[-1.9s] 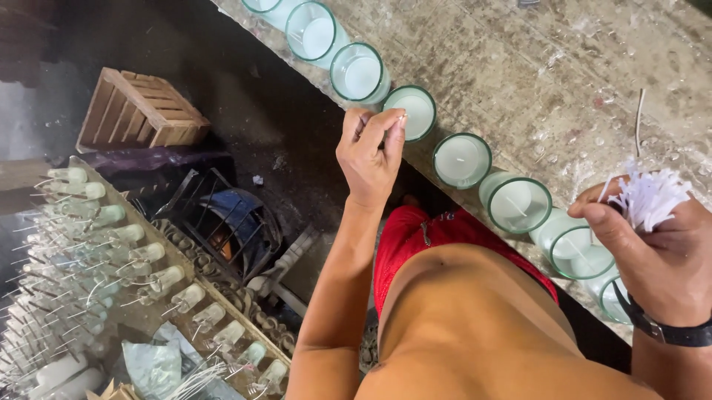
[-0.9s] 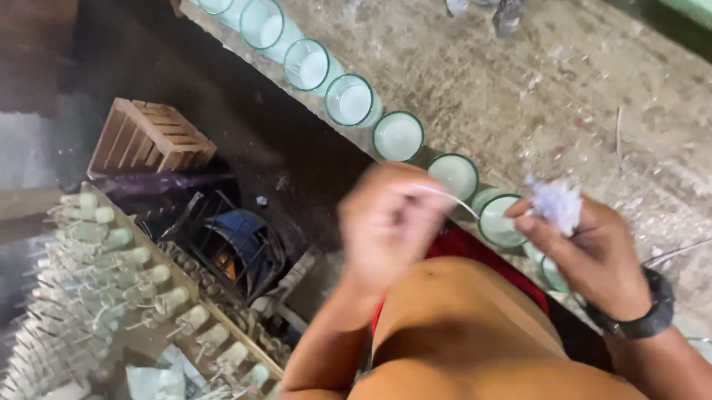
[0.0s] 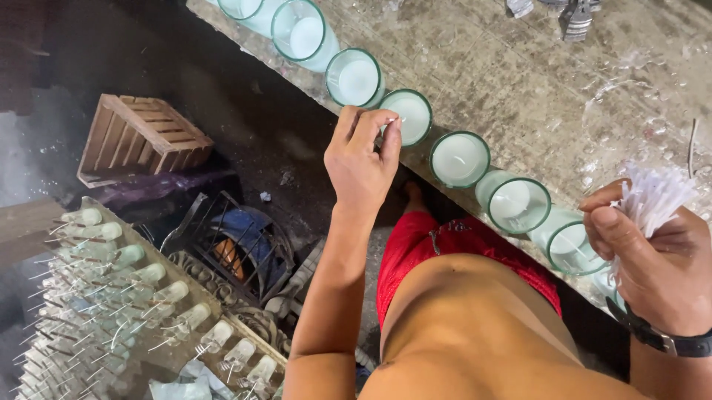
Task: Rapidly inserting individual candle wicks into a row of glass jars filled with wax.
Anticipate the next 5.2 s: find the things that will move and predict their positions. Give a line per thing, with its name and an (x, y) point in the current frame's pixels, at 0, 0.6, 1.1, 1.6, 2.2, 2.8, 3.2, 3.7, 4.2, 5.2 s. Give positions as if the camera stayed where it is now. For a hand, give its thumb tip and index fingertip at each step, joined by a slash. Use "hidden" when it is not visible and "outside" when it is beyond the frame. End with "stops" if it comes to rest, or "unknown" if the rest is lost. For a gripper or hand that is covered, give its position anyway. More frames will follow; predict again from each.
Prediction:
bundle of white wicks: (652, 198) (592, 173) (489, 173) (444, 169) (457, 138) (453, 139) (513, 125) (548, 120) (553, 119) (462, 152)
single white wick: hidden hidden hidden (397, 182) (369, 134) (385, 131) (318, 89) (326, 74) (334, 75) (382, 125)
left hand: (392, 118)/(395, 120) (407, 130)/(398, 125) (452, 192)/(448, 187) (340, 163)/(339, 166) (332, 111)/(335, 114) (370, 120)/(367, 120) (310, 95)/(308, 95) (314, 79)/(318, 81) (331, 75)/(329, 79) (361, 106)/(362, 122)
right hand: (603, 208)/(587, 207) (572, 209)/(555, 177) (473, 196)/(482, 176) (428, 181)/(445, 151) (420, 157)/(428, 174) (421, 159)/(436, 174) (474, 147)/(476, 148) (505, 132)/(508, 141) (506, 133)/(507, 139) (426, 165)/(427, 160)

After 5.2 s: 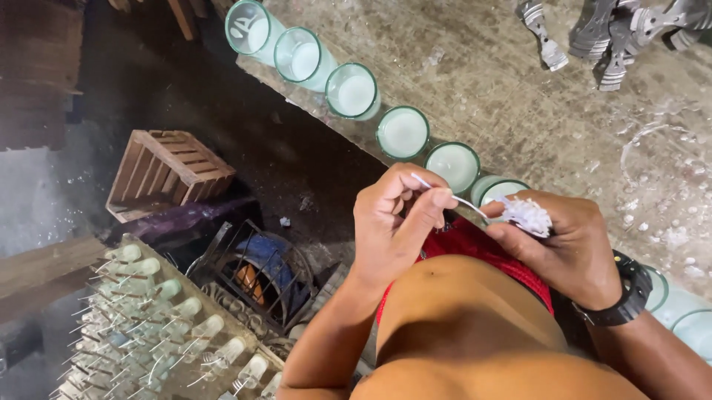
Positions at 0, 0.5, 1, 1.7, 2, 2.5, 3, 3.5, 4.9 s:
bundle of white wicks: (526, 217) (523, 231) (513, 228) (588, 210) (593, 212) (596, 213) (579, 211) (564, 206) (532, 199)
single white wick: (453, 197) (462, 211) (450, 213) (387, 146) (391, 145) (397, 141) (402, 133) stops
left hand: (444, 190)/(443, 202) (450, 201)/(440, 215) (448, 215)/(451, 211) (383, 147)/(382, 145) (390, 143)/(391, 141) (400, 138)/(395, 137) (402, 133)/(400, 131) (404, 136)/(400, 128) (406, 139)/(394, 127)
right hand: (490, 228)/(490, 222) (496, 235)/(502, 231) (486, 236)/(486, 231) (549, 207)/(549, 204) (554, 209)/(555, 208) (557, 212)/(556, 209) (545, 215)/(543, 213) (537, 217)/(536, 212) (513, 218)/(514, 202)

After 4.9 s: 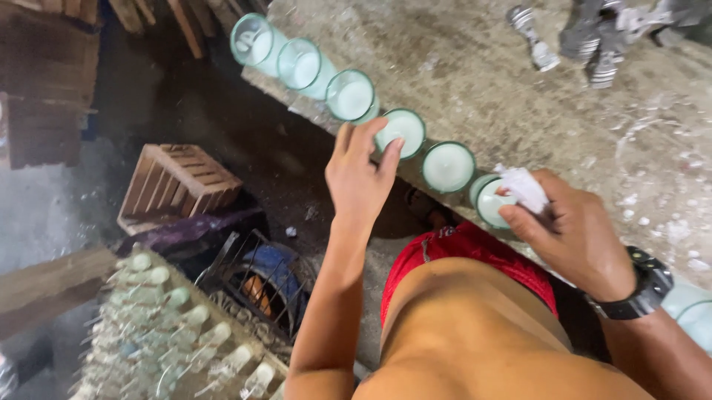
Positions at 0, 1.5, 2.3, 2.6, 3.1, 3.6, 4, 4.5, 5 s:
bundle of white wicks: (524, 190) (441, 218) (458, 125) (477, 67) (444, 64) (446, 69) (435, 64) (375, 76) (352, 68)
single white wick: hidden (373, 222) (284, 100) (312, 83) (323, 77) (333, 81) (334, 78) hidden hidden
left hand: (400, 136)/(388, 125) (327, 217)/(331, 225) (294, 101)/(293, 99) (318, 85)/(318, 83) (324, 76)/(328, 81) (333, 79)/(337, 81) (334, 78)/(334, 81) (332, 51)/(328, 55) (299, 48)/(306, 60)
right hand: (506, 209)/(508, 194) (416, 229)/(424, 233) (426, 134)/(427, 130) (436, 68)/(440, 78) (410, 71)/(414, 78) (416, 77)/(420, 82) (406, 76)/(410, 78) (362, 98)/(379, 80) (339, 86)/(343, 91)

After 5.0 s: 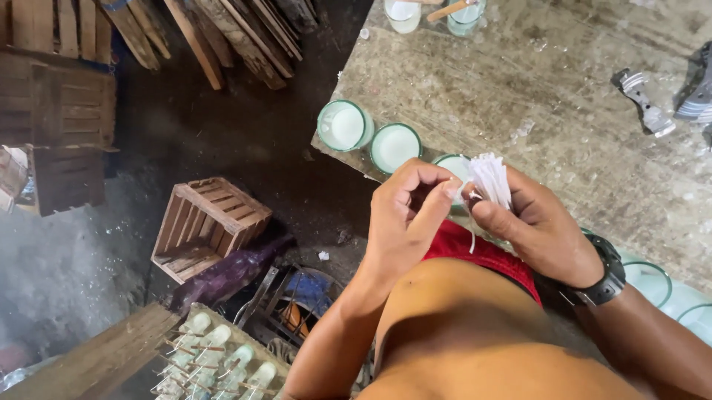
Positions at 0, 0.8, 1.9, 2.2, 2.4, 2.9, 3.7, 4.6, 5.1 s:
bundle of white wicks: (489, 182) (476, 161) (461, 151) (446, 166) (453, 161) (464, 157) (518, 129) (516, 131) (500, 141)
single white wick: (463, 187) (414, 160) (350, 162) (368, 176) (364, 175) (370, 183) (385, 158) (386, 155) (390, 153)
left hand: (452, 183)/(455, 190) (380, 135)/(384, 149) (325, 156)/(327, 158) (339, 163)/(345, 165) (337, 164)/(341, 164) (355, 169)/(358, 164) (380, 148)/(382, 148) stops
right hand: (480, 206)/(473, 200) (454, 181)/(462, 187) (428, 171)/(426, 170) (416, 185)/(411, 188) (421, 179)/(416, 188) (433, 175)/(423, 174) (488, 144)/(481, 136) (489, 147)/(481, 140) (476, 163)/(468, 144)

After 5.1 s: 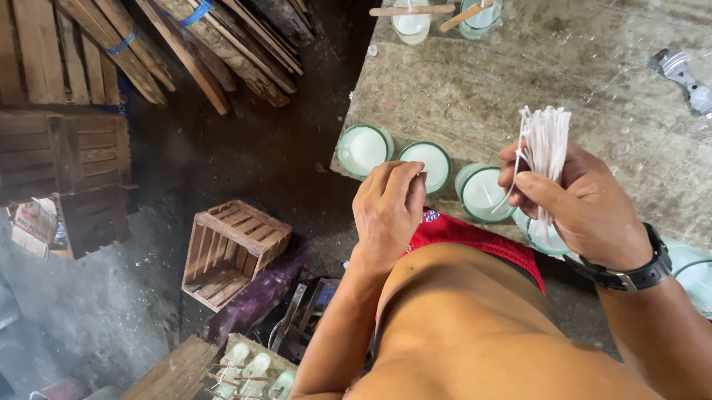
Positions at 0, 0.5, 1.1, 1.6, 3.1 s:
bundle of white wicks: (545, 150) (535, 159) (541, 156) (563, 140) (585, 106)
single white wick: hidden hidden (485, 190) (479, 201) (346, 168)
left hand: (415, 169)/(420, 169) (430, 180)/(421, 169) (472, 214)/(457, 224) (461, 233)/(447, 243) (346, 162)/(345, 166)
right hand: (521, 176)/(508, 156) (507, 182)/(501, 181) (496, 179)/(490, 180) (512, 165)/(500, 172) (552, 125)/(548, 122)

